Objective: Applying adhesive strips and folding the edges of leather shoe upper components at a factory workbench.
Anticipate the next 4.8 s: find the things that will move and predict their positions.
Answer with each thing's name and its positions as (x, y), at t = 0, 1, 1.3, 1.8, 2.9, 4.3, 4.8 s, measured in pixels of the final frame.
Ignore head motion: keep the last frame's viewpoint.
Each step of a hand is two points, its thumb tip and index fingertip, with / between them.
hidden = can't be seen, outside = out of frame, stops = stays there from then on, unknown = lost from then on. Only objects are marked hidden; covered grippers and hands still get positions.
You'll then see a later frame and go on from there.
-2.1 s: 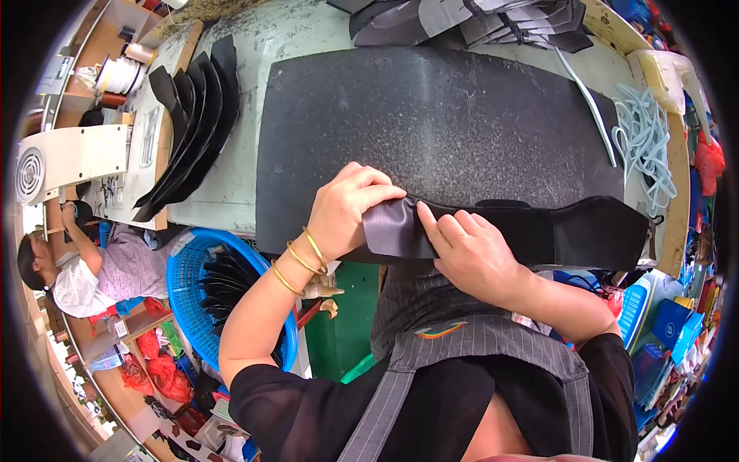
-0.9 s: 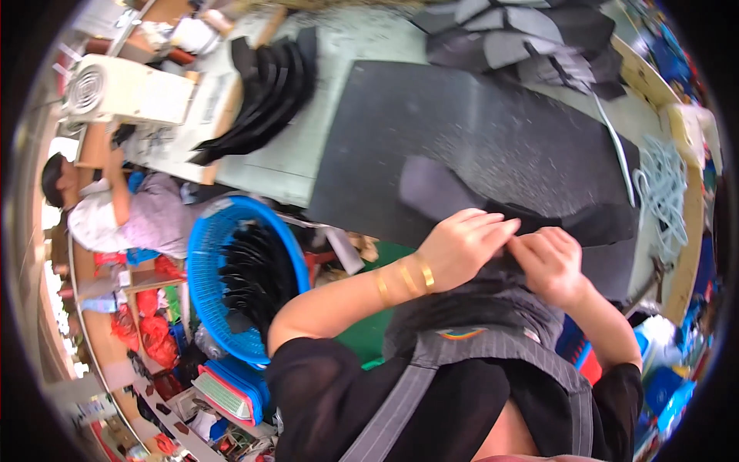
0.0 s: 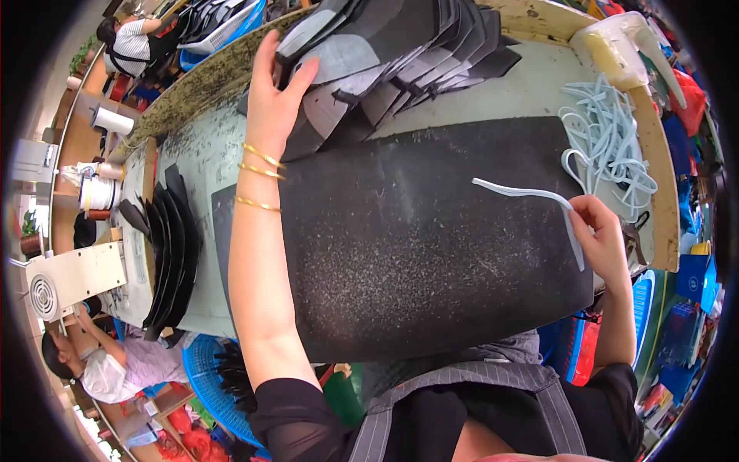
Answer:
black leather shoe upper: (318, 29) (271, 34) (410, 293) (414, 318) (378, 295) (436, 341) (443, 342)
light blue adhesive strip: (554, 198) (539, 212) (579, 231) (575, 269) (438, 333) (440, 385) (440, 379)
left hand: (309, 60)/(276, 34) (284, 105)/(267, 72) (412, 292)/(410, 284) (562, 267)/(547, 277) (387, 349)/(376, 322) (391, 367)/(394, 350) (392, 366)/(393, 355)
right hand: (570, 214)/(568, 211) (544, 228)/(543, 231) (581, 223)/(574, 226) (570, 289)/(571, 282) (403, 306)/(404, 295) (416, 364)/(418, 363) (413, 354)/(417, 353)

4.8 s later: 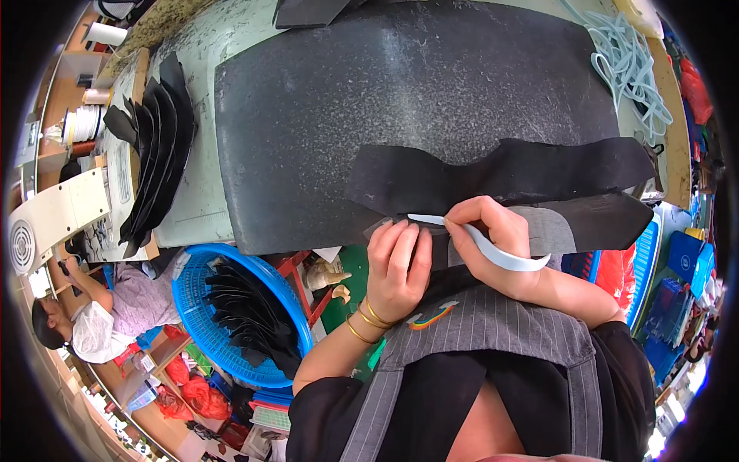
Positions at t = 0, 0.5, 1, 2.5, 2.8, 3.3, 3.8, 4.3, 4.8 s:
black leather shoe upper: (499, 194) (489, 197) (511, 189) (479, 158) (491, 181) (477, 180) (471, 179) (470, 184) (468, 187)
light blue adhesive strip: (491, 251) (498, 211) (503, 203) (442, 169) hidden hidden hidden hidden hidden
left hand: (420, 250)/(424, 231) (445, 262)/(455, 225) (474, 242)/(488, 220) (446, 222)/(451, 204) (465, 160)/(479, 133) (431, 196)/(437, 174) (433, 222)/(445, 194) (446, 245)/(456, 219) (500, 221)/(518, 183)
right hand: (450, 228)/(458, 223) (511, 220)/(513, 209) (547, 214)/(547, 203) (500, 175)/(496, 132) (490, 208)/(496, 204) (503, 206)/(489, 168) (493, 226)/(481, 199) (496, 246)/(484, 220) (578, 166)/(579, 129)

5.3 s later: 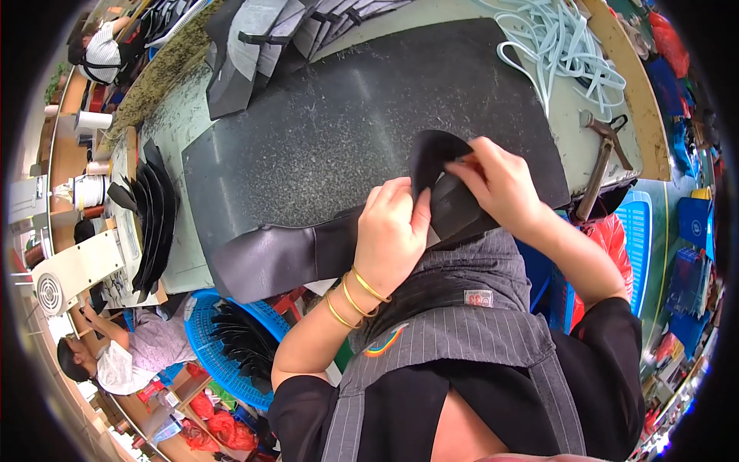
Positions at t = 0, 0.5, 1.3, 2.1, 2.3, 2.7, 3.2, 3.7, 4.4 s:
black leather shoe upper: (346, 240) (352, 236) (365, 251) (392, 205) (398, 207) (405, 224) (399, 228) (393, 217) (149, 194)
left hand: (431, 197)/(416, 193) (431, 194)/(430, 180) (460, 229)/(464, 186) (287, 264)/(285, 233) (289, 249)/(284, 224) (283, 248)/(286, 230) (273, 249)/(278, 233) (358, 292)/(347, 248) (159, 197)/(149, 189)
right hand: (455, 177)/(471, 171) (446, 218)/(443, 193) (465, 181)/(463, 156) (344, 275)/(327, 234) (342, 260)/(322, 231) (349, 269)/(308, 230) (333, 278)/(290, 234) (385, 272)/(361, 255) (489, 111)/(497, 99)

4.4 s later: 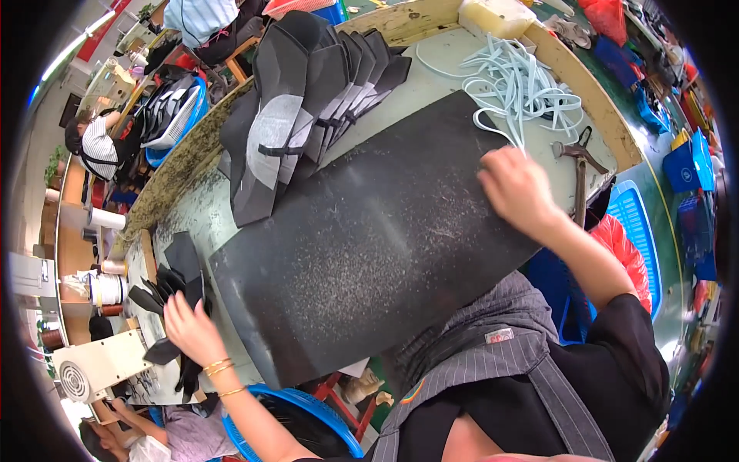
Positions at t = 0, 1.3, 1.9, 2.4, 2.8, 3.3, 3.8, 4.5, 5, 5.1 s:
black leather shoe upper: (182, 295) (198, 298) stops
black leather shoe upper: (268, 139) (410, 280) (410, 281) (403, 293) (407, 284) (405, 293) (402, 284) (417, 291) (419, 301) (417, 298)
light blue adhesive strip: hidden (434, 313) (420, 331) (411, 293) (414, 287) (413, 292) (408, 286) hidden hidden hidden
left hand: (196, 297)/(184, 289) (417, 348)/(397, 327) (416, 353)/(379, 333) (439, 339)/(400, 314) (444, 333)/(426, 290) (475, 318)/(449, 277) (451, 308)/(442, 279) (396, 306)/(394, 300) (401, 328)/(402, 299) (404, 327)/(406, 306)
right hand: (483, 179)/(487, 167) (399, 318)/(395, 313) (387, 324)/(383, 320) (425, 287)/(419, 281) (462, 262)/(456, 256) (466, 244)/(471, 236) (457, 237)/(460, 202) (449, 286)/(437, 269) (457, 300)/(435, 285) (456, 304)/(436, 295)

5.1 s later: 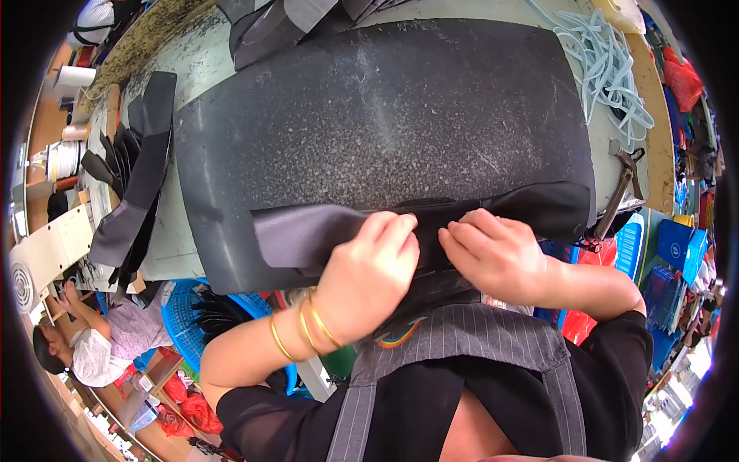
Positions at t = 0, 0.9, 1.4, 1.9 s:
black leather shoe upper: (427, 231) (411, 237) (420, 240) (417, 244)
left hand: (397, 261)/(408, 235) (468, 261)/(481, 226) (508, 223)/(495, 207) (509, 200)/(501, 182)
right hand: (465, 252)/(449, 233) (543, 203)/(550, 173) (527, 183)/(527, 168) (504, 224)/(510, 194)

